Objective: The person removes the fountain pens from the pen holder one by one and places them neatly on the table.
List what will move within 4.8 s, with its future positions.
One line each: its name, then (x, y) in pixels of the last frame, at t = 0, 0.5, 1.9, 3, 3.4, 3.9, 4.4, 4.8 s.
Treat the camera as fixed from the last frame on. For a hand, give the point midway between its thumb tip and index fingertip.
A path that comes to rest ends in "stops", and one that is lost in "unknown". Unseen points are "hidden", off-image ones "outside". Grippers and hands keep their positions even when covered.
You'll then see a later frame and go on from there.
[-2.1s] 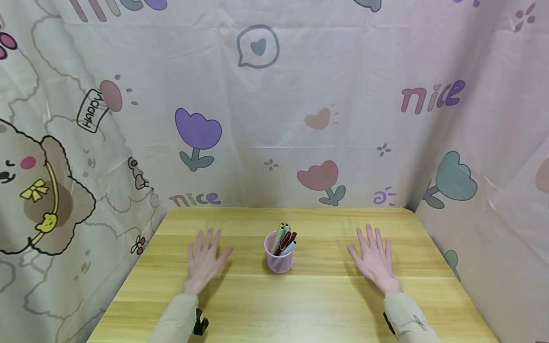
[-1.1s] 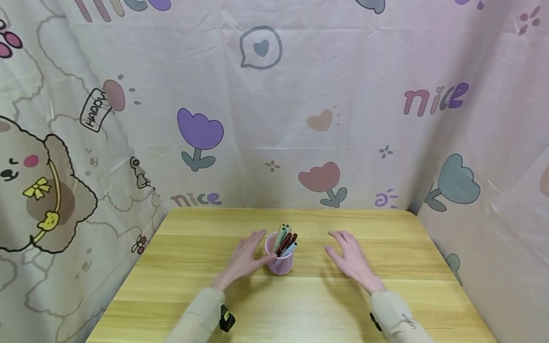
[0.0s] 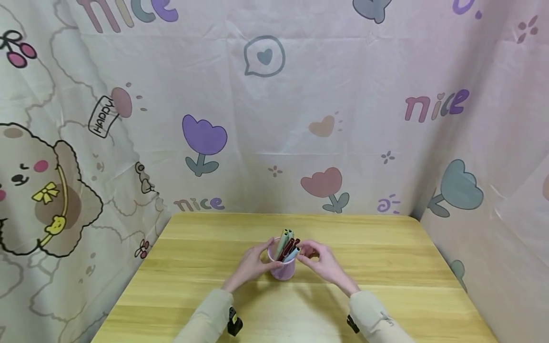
light blue fountain pen: (290, 257) (290, 258) (294, 252) (321, 248) (327, 258) (337, 268) (340, 271) (341, 273)
right hand: (292, 254) (289, 255) (298, 245) (320, 234) (324, 243) (327, 253) (332, 257) (332, 259)

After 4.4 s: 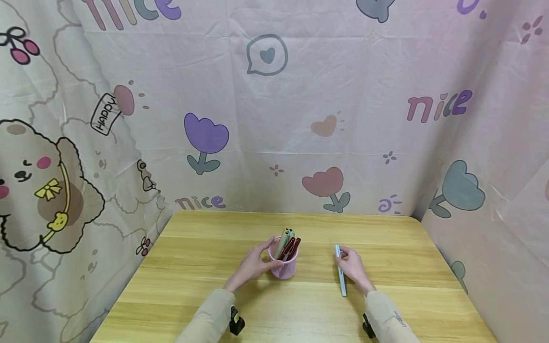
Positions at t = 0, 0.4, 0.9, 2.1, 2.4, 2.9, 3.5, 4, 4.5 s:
light blue fountain pen: (341, 271) (341, 272) (340, 274) (333, 275) stops
right hand: (333, 256) (332, 258) (330, 260) (327, 261) (326, 262) (326, 263) (327, 262) (324, 255) (301, 249)

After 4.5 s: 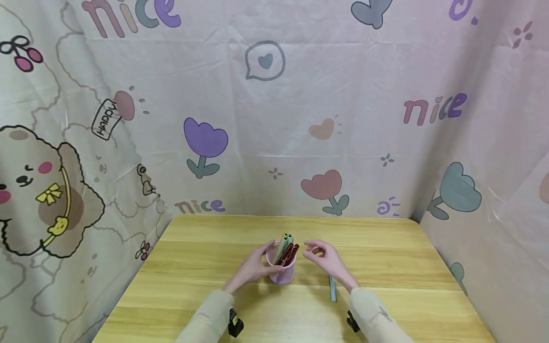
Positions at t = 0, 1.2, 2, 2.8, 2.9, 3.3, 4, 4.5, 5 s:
dark red fountain pen: (288, 259) (288, 259) (290, 257) (298, 247) (300, 245) (308, 238) (326, 240) (333, 247) (340, 256)
right hand: (300, 251) (288, 254) (292, 250) (304, 234) (306, 232) (312, 230) (323, 238) (331, 246) (336, 249)

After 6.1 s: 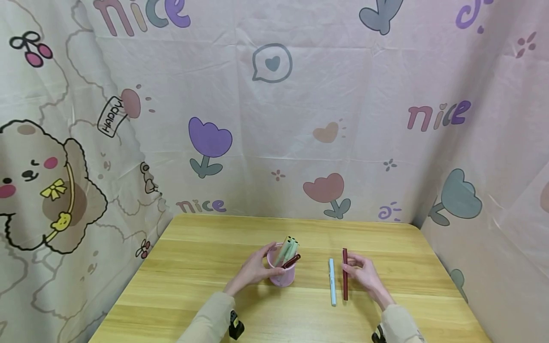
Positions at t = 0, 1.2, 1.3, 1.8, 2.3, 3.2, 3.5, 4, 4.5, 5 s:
right hand: (340, 264) (335, 271) stops

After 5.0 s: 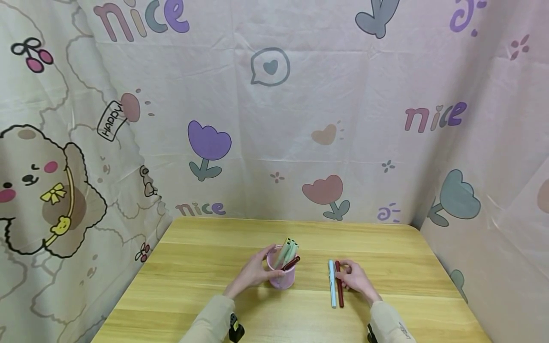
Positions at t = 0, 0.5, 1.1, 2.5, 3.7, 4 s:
dark red fountain pen: (289, 266) (289, 266) (289, 266) (289, 266) (305, 252) (315, 246)
right hand: (334, 273) (335, 271) (325, 264) (287, 265) (312, 245) (322, 239)

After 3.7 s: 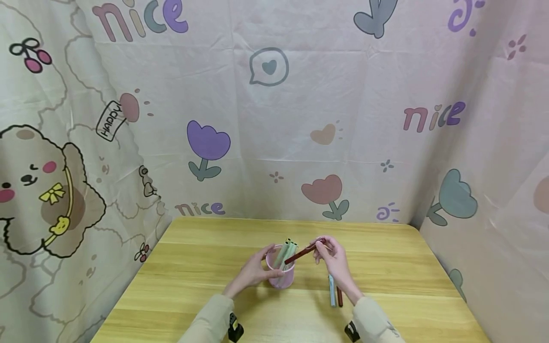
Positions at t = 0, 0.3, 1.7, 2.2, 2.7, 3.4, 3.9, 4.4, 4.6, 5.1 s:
dark red fountain pen: (305, 252) (314, 246) (339, 261) (346, 269) (348, 277) (347, 282) stops
right hand: (311, 244) (322, 238) (339, 248) (345, 253) (343, 260) (339, 265) (340, 267) stops

